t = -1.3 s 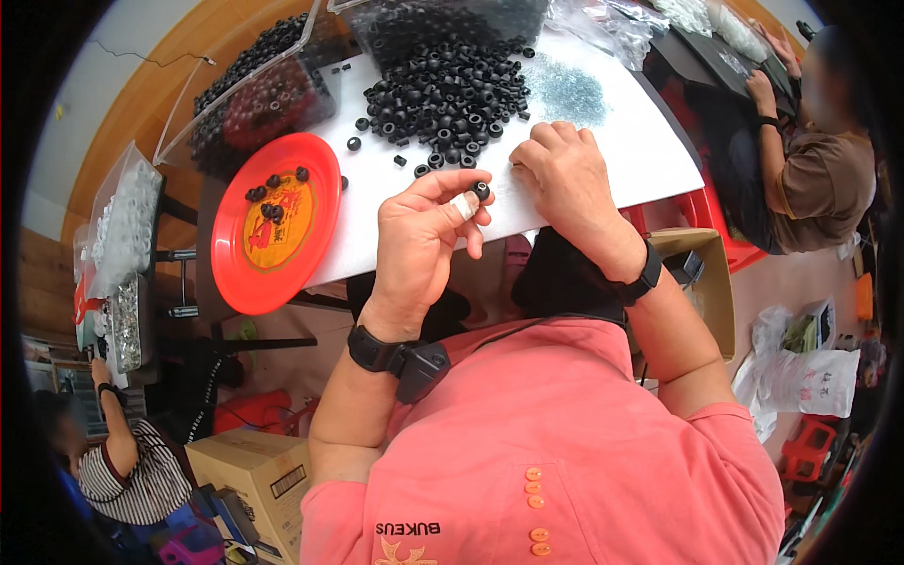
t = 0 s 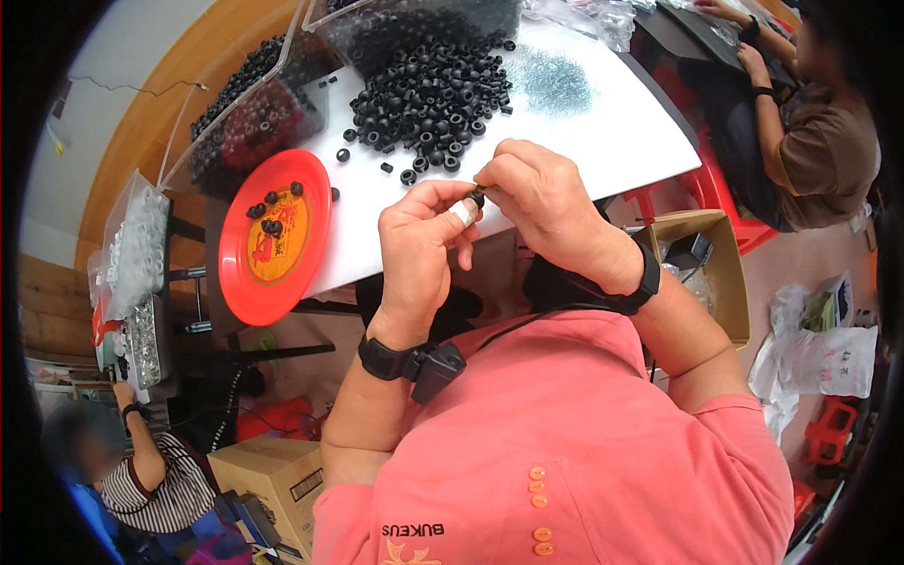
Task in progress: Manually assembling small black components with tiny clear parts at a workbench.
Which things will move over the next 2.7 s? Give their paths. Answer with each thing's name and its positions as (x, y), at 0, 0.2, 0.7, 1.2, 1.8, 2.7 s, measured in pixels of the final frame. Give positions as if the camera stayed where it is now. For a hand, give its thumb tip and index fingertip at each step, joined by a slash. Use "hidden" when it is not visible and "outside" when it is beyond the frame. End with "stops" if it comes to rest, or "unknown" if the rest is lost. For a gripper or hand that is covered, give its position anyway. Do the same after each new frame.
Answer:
small black round component: (476, 198) (473, 202) (474, 197) (480, 203) (486, 207) (276, 208)
left hand: (469, 201)/(473, 187) (466, 202)/(471, 188) (462, 199)/(472, 185) (471, 205)/(483, 205) (478, 203)/(490, 207) (324, 249)/(315, 218)
right hand: (494, 200)/(499, 188) (475, 219)/(490, 196) (481, 205)/(496, 191) (485, 217)/(498, 196) (475, 213)/(492, 204) (454, 202)/(440, 196)

